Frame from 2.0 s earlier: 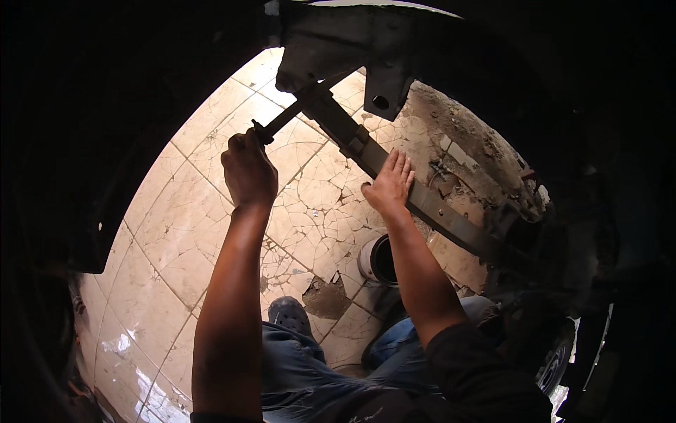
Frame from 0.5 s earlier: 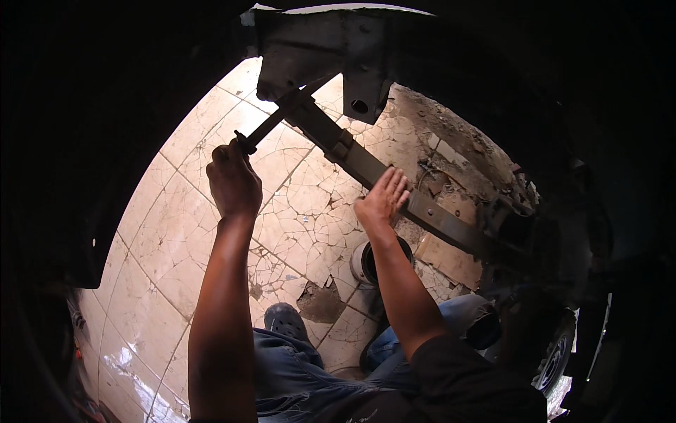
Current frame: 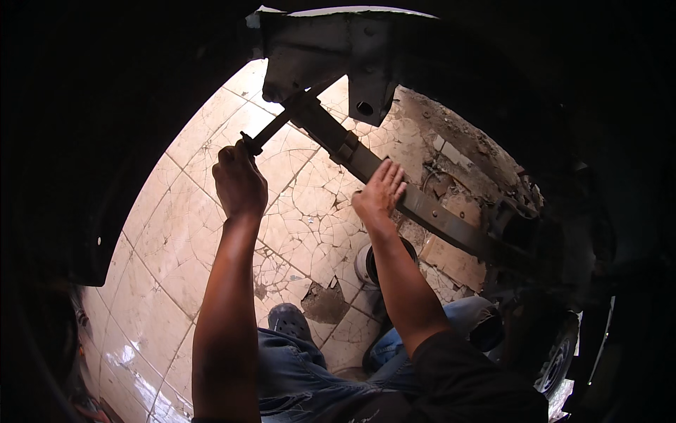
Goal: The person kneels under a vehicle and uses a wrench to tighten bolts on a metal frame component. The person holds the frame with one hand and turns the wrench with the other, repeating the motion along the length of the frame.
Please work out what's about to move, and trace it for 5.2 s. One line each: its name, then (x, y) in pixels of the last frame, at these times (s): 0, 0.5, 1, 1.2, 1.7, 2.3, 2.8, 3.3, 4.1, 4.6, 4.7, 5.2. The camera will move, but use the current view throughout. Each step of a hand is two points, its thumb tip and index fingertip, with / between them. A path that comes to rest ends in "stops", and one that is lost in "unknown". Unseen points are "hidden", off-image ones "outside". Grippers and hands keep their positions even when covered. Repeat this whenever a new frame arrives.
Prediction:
small dark piece of sandpaper: (389, 182) (370, 157) (370, 154) (370, 161) (372, 154) (369, 158) (374, 166) (384, 176) (367, 162) (369, 167) (391, 182) (399, 191)
right hand: (361, 193)/(390, 158) (351, 179)/(375, 141) (349, 175)/(371, 135) (347, 182)/(368, 140) (347, 175)/(370, 134) (344, 184)/(369, 141) (350, 188)/(375, 147) (358, 191)/(384, 152) (345, 184)/(373, 145) (350, 189)/(376, 149) (365, 196)/(392, 159) (373, 205)/(401, 169)

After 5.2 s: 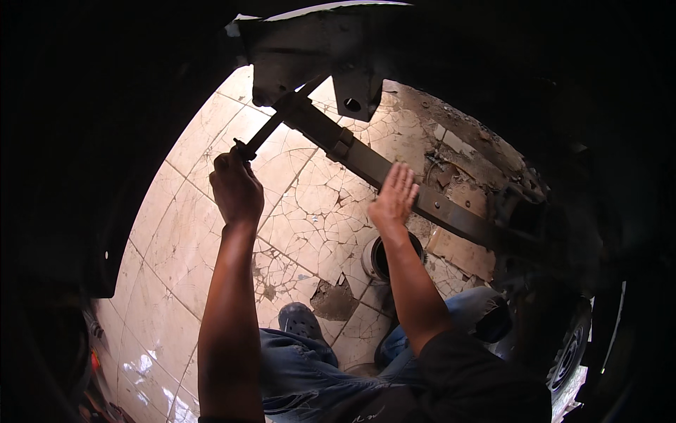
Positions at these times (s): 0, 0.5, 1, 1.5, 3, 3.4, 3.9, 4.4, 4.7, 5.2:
small dark piece of sandpaper: (400, 184) (407, 186) (384, 173) (366, 159) (366, 158) (375, 164) (374, 166) (373, 164) (413, 185) (394, 171)
right hand: (376, 199)/(400, 162) (378, 202)/(402, 165) (364, 188)/(385, 149) (348, 181)/(364, 139) (339, 184)/(365, 140) (348, 181)/(375, 144) (348, 186)/(380, 149) (349, 186)/(376, 148) (384, 198)/(415, 162) (365, 188)/(389, 146)

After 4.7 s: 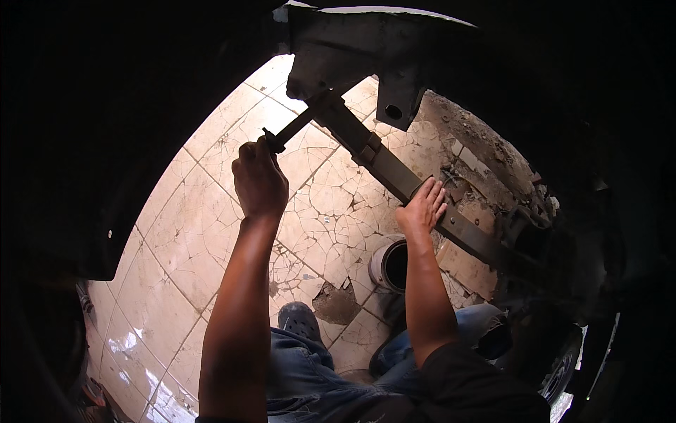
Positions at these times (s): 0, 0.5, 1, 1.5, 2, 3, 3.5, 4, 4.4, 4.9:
small dark piece of sandpaper: (430, 197) (414, 181) (420, 185) (415, 193) (420, 197) (419, 191) (416, 190) (412, 186) (402, 183) (389, 179)
right hand: (399, 206)/(434, 174) (382, 195)/(411, 155) (391, 199)/(424, 165) (386, 208)/(418, 171) (392, 213)/(420, 176) (397, 204)/(423, 167) (392, 204)/(420, 167) (387, 201)/(416, 166) unknown

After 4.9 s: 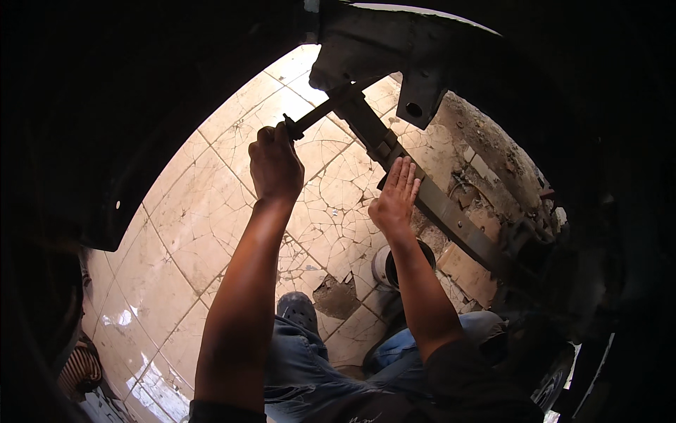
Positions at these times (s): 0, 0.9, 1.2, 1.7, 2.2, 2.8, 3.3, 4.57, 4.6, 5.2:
small dark piece of sandpaper: (401, 178) (404, 169) (409, 169) (405, 163) (404, 162) (413, 174) (430, 194) (418, 190) (411, 182) (399, 164)
right hand: (380, 195)/(403, 156) (383, 187)/(406, 148) (385, 190)/(412, 152) (382, 179)/(408, 144) (383, 183)/(407, 145) (389, 189)/(416, 153) (402, 202)/(434, 172) (390, 201)/(422, 172) (383, 196)/(415, 167) (374, 183)/(404, 149)

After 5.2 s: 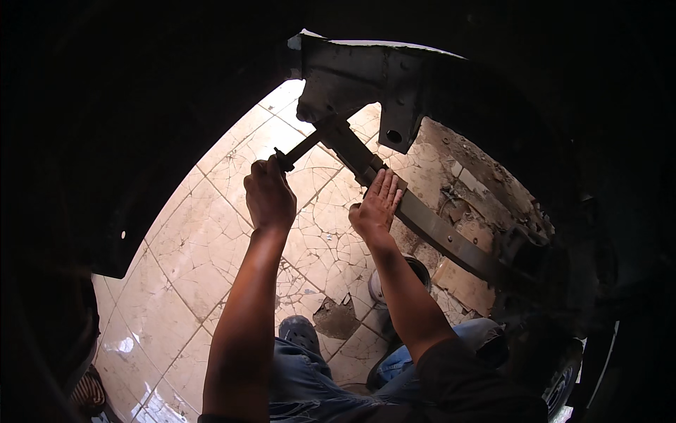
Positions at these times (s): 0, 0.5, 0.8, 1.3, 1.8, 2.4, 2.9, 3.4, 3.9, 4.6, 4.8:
small dark piece of sandpaper: (386, 186) (394, 191) (410, 206) (389, 198) (384, 196) (393, 195) (408, 207) (415, 213) (419, 220) (385, 183) (395, 193)
right hand: (362, 206)/(388, 172) (369, 210)/(398, 177) (384, 221)/(409, 188) (366, 216)/(388, 179) (364, 215)/(383, 177) (366, 210)/(394, 176) (380, 216)/(408, 187) (383, 220)/(415, 195) (390, 225)/(421, 202) (362, 202)/(387, 169) (377, 213)/(397, 176)

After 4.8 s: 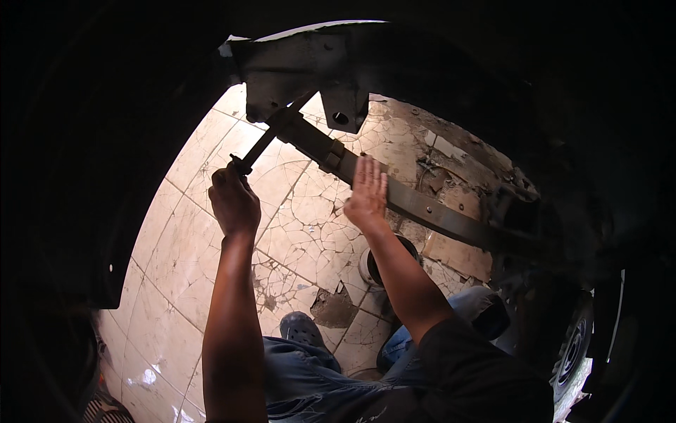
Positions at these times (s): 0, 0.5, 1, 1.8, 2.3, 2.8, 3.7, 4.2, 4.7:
small dark piece of sandpaper: (369, 173) (359, 170) (359, 169) (355, 169) (355, 174) (360, 164) (362, 158) (360, 159) (356, 164)
right hand: (355, 197)/(368, 156) (343, 194)/(355, 154) (345, 193)/(354, 151) (341, 192)/(353, 148) (339, 196)/(354, 149) (341, 190)/(357, 142) (342, 185)/(358, 136) (339, 184)/(358, 140) (331, 187)/(357, 144)

